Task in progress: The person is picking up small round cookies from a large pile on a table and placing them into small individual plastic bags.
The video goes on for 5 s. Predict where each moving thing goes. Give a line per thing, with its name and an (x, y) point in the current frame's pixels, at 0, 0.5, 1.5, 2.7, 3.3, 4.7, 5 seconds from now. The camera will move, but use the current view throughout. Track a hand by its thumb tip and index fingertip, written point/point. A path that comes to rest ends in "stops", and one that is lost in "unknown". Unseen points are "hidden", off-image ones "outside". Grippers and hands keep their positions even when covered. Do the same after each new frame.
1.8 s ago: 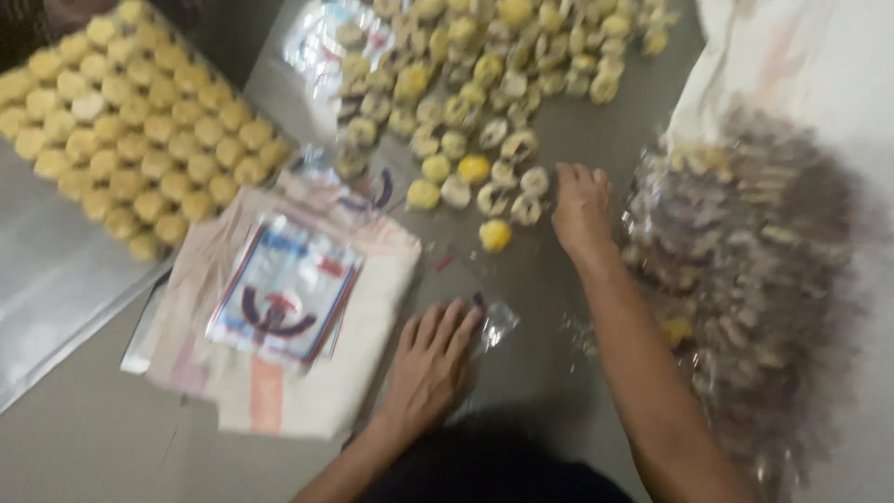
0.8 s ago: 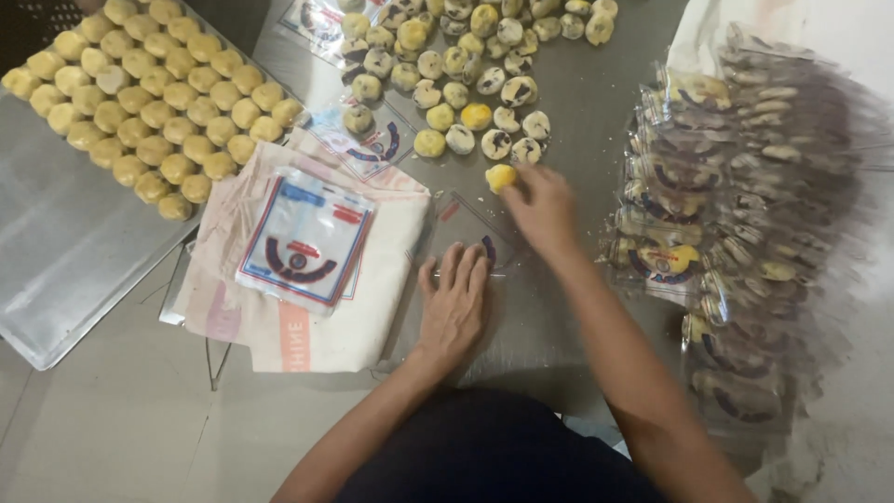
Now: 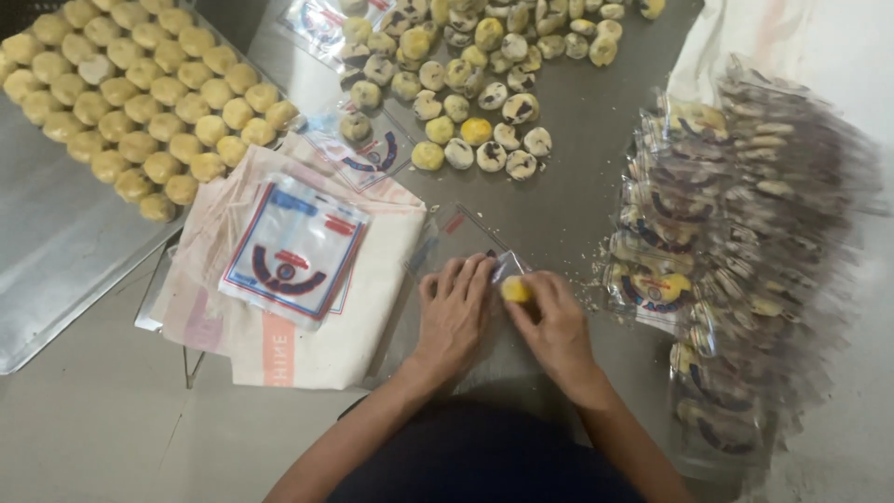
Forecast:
clear printed plastic bag: (469, 254) (468, 257) (470, 263) (486, 272) (479, 262) stops
round yellow cookie: (515, 289) hidden hidden hidden (480, 275) (469, 242) (472, 237)
round yellow and cream cookie: (490, 156) (490, 156) (519, 295) (522, 308) (509, 283) hidden (500, 227)
left hand: (493, 295)/(493, 260) (501, 301)/(499, 267) (497, 302)/(507, 276) (503, 311)/(510, 288) (477, 309)/(487, 290) (476, 291)/(475, 263) (469, 298)/(484, 264)
right hand: (506, 306)/(517, 278) (513, 191)/(507, 166) (524, 312)/(534, 279) (531, 326)/(537, 311) (515, 308)/(513, 302) (482, 253)/(479, 228) (522, 267)/(505, 250)

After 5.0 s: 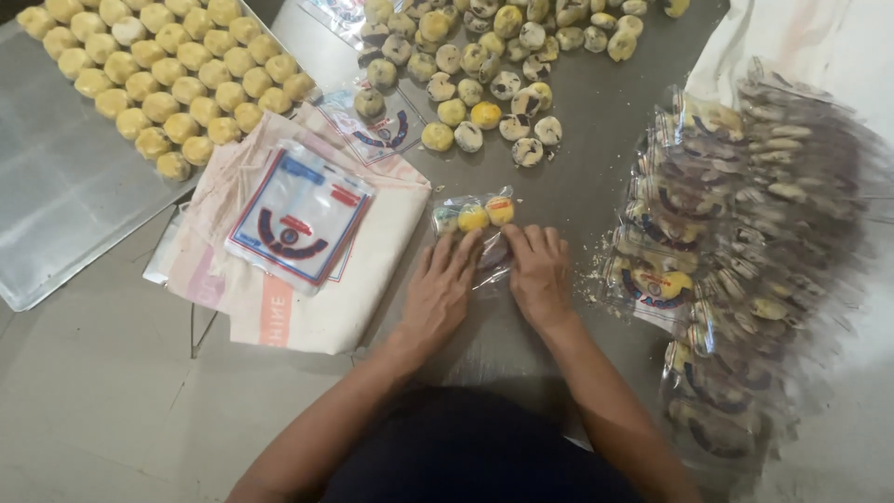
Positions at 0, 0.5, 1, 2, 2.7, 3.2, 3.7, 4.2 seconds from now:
clear printed plastic bag: (475, 238) (473, 253) (479, 263) (486, 259) (478, 253) (491, 248) (526, 267) (532, 279)
round yellow cookie: (472, 218) (463, 225) (470, 242) (479, 249) (473, 245) (483, 237) (523, 251) (530, 265)
round yellow and cream cookie: (500, 210) (492, 217) (498, 232) (502, 234) (497, 232) (507, 222) (544, 239) (551, 252)
round light yellow cookie: (437, 137) (431, 140) (502, 195) (526, 175) (526, 175) (526, 175) (526, 175) hidden
round pale greenish cookie: (451, 112) (446, 114) (480, 127) (539, 150) (539, 150) (539, 150) hidden hidden
round cream cookie: (468, 137) (468, 137) (468, 137) (468, 137) (539, 304) hidden hidden hidden
left hand: (463, 276)/(481, 244) (446, 293)/(468, 247) (460, 304)/(481, 268) (503, 305)/(511, 271) (493, 294)/(505, 259) (495, 296)/(509, 259) (537, 296)/(538, 275) (542, 307)/(542, 288)
right hand: (519, 252)/(504, 233) (426, 130)/(435, 85) (492, 201)/(493, 161) (530, 315)/(519, 289) (548, 301)/(554, 293) (512, 304)/(523, 272) (527, 321)/(528, 295) (530, 326)/(526, 307)

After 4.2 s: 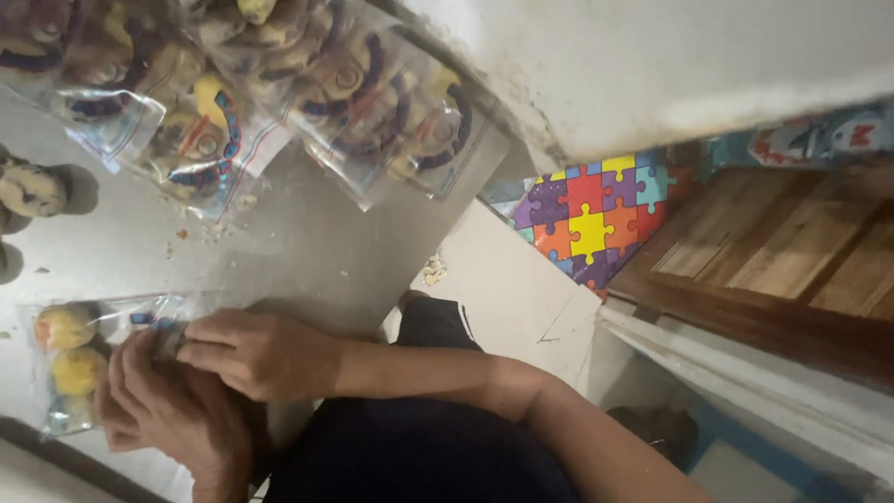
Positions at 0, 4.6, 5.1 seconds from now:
clear printed plastic bag: (115, 361) (156, 349) (153, 346)
round yellow cookie: (77, 370) (125, 347) (130, 345)
round yellow and cream cookie: (63, 328) (105, 320) (104, 332)
right hand: (203, 366)/(177, 357) (160, 270)/(151, 271) (227, 315)/(161, 322)

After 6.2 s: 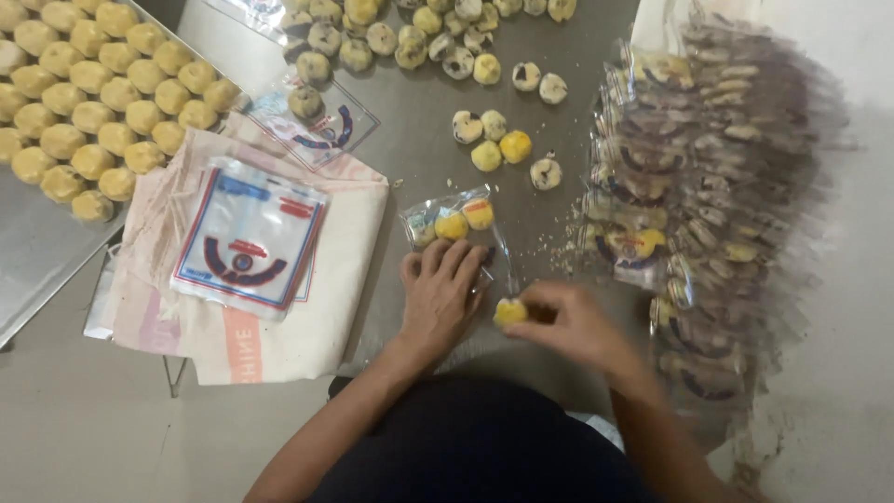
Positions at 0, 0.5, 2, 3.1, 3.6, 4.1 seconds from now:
clear printed plastic bag: (455, 238) (452, 234) (520, 164) hidden hidden hidden
clear printed plastic bag: (251, 238) (251, 238) (251, 238) (249, 231) (251, 227) (359, 229)
round orange-yellow cookie: (515, 145) (515, 145) hidden (507, 148) (490, 100) (447, 66)
round cream and yellow cookie: (510, 313) (502, 264) hidden hidden hidden hidden
left hand: (486, 284)/(484, 250) (476, 278)/(485, 256) (335, 233)/(342, 208) (304, 257)/(300, 244) (276, 246)/(274, 242) (330, 219)/(335, 229)
right hand: (504, 326)/(511, 304) (495, 282)/(512, 258) (565, 144)/(535, 125) (510, 174)/(522, 146) (504, 100)/(499, 102) (398, 237)/(375, 197)

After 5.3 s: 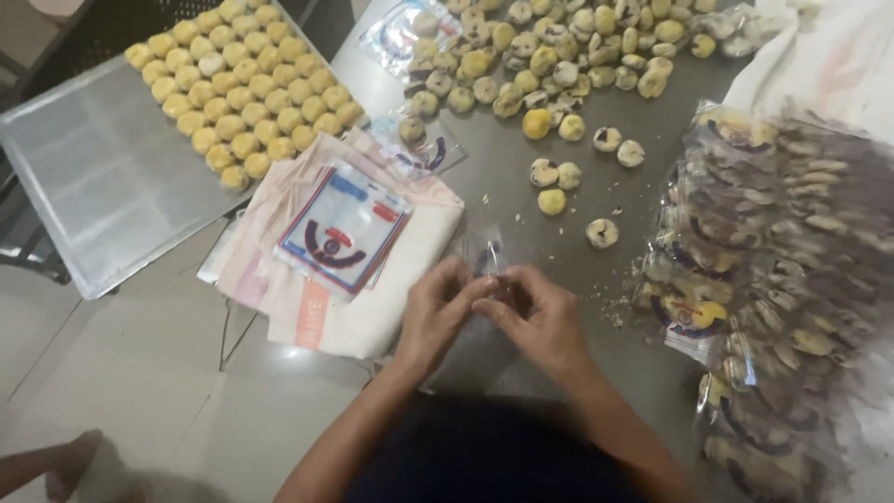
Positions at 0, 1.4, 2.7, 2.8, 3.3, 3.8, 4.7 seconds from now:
clear printed plastic bag: (482, 272) (498, 225) (490, 220) (489, 232) (496, 227) (488, 238) (487, 227)
round orange-yellow cookie: (536, 123) (536, 123) (536, 123) (536, 123) (536, 123) (532, 271) (524, 252)
round light yellow cookie: (552, 201) (532, 263) hidden hidden hidden hidden hidden
left hand: (491, 277)/(474, 289) (514, 269)/(511, 239) (515, 264)/(516, 234) (513, 265)/(515, 238) (515, 264)/(517, 239) (506, 265)/(515, 240) (507, 271)/(518, 246)
right hand: (482, 305)/(496, 293) (526, 275)/(541, 246) (528, 276)/(526, 248) (535, 267)/(524, 249) (534, 130)/(543, 114) (540, 282)/(546, 257) (528, 263)/(531, 252)

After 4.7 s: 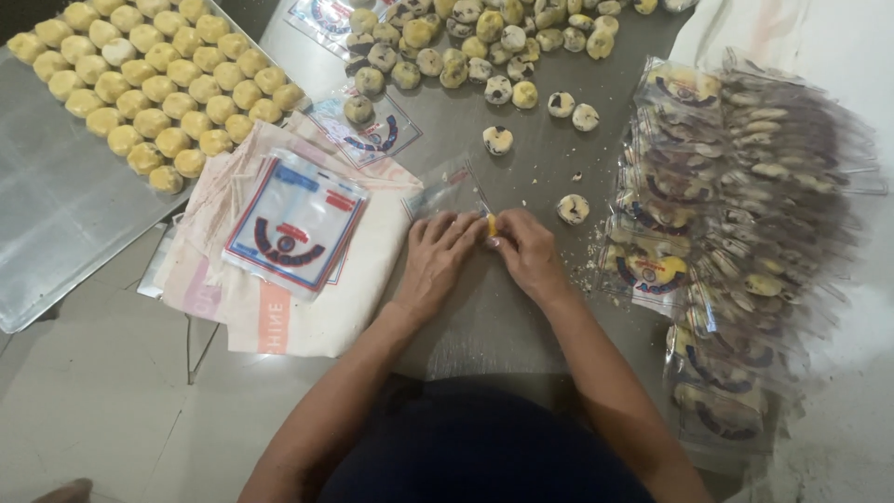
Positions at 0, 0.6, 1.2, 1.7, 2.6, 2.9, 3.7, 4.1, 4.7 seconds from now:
clear printed plastic bag: (450, 203) (459, 215) (461, 209) (466, 222) (475, 224) (476, 229) (476, 218) stops
round orange-yellow cookie: (490, 225) (485, 229) (486, 183) (491, 192) (499, 209) (502, 211) (478, 181) (470, 181) (472, 186)
round light yellow cookie: hidden hidden (434, 198) (442, 220) (446, 216) (455, 227) (433, 213) (427, 215) (432, 221)
round pale greenish cookie: hidden hidden (458, 184) (463, 194) (472, 211) (478, 219) (456, 195) (448, 197) (452, 203)
round yellow-green cookie: (524, 95) (524, 95) (524, 95) (524, 95) (524, 95) (524, 95) (524, 130) (524, 153) (519, 88)
left hand: (474, 246)/(484, 219) (452, 257)/(457, 244) (434, 250)/(443, 212) (452, 266)/(458, 242) (469, 258)/(476, 231) (492, 266)/(504, 236) (470, 270)/(488, 220) (489, 239)/(484, 219) (499, 247)/(491, 221)
right hand: (495, 236)/(497, 224) (499, 251)/(492, 245) (500, 253)/(491, 208) (450, 230)/(443, 208) (498, 255)/(498, 226) (512, 227)/(507, 214) (522, 106)/(502, 73) (540, 140)/(537, 137) (551, 162)/(542, 156)

